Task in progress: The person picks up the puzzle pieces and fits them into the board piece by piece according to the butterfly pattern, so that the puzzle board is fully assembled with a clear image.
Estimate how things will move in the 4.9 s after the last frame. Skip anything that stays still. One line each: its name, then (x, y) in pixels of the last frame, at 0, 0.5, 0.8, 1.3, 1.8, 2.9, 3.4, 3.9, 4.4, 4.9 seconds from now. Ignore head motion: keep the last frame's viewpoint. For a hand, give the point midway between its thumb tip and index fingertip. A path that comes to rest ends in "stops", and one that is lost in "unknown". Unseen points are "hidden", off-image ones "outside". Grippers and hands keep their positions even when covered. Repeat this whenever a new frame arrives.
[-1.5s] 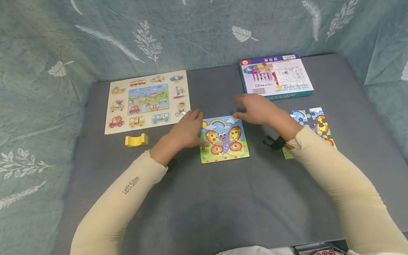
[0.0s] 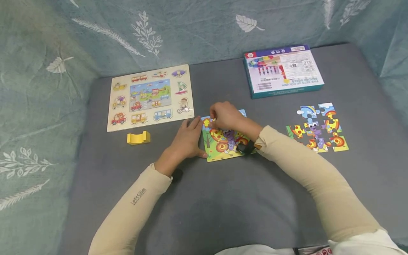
treetop and wing puzzle piece: (295, 132) (295, 132) (295, 132) (296, 131) (287, 121) (212, 133) stops
green grass corner puzzle piece: (299, 148) (299, 148) (299, 148) (299, 148) (299, 148) (299, 148) (299, 148) (299, 148) (299, 148) (244, 143)
right hand: (203, 124) (206, 122) (228, 114) (281, 128) (274, 121) (203, 131) (206, 132) (219, 128) (284, 146) (236, 140)

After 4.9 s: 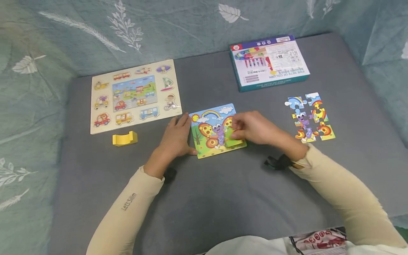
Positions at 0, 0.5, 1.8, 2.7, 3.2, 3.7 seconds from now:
green grass corner puzzle piece: (233, 137) (204, 146) stops
rainbow and sky puzzle piece: (295, 103) (295, 103) (285, 99) (211, 114) stops
cloud corner puzzle piece: (314, 99) (314, 99) (314, 99) (314, 99) (305, 95) (295, 91)
right hand: (226, 135) (199, 143) (273, 97) (204, 114) unknown

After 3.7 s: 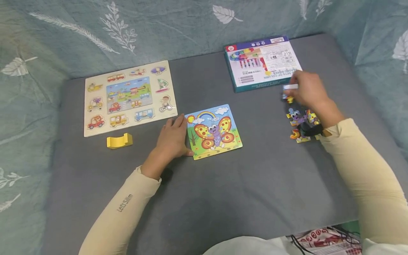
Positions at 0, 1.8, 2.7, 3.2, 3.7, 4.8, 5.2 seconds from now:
cloud corner puzzle piece: (289, 92) (222, 112) stops
butterfly face puzzle piece: (295, 116) (295, 114) (212, 128) stops
yellow spotted wing puzzle piece: (312, 117) (312, 117) (312, 117) (312, 117) hidden (224, 125) (226, 123)
right hand: (276, 91) (281, 113) (203, 129) (204, 129) unknown

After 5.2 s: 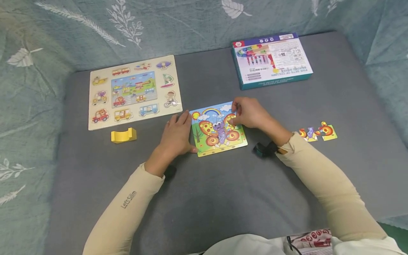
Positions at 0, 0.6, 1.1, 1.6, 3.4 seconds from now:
butterfly lower body puzzle piece: (308, 134) (308, 134) (304, 133) (291, 133) (220, 141)
right hand: (223, 119) (224, 120) (283, 132) (280, 131) (314, 124)

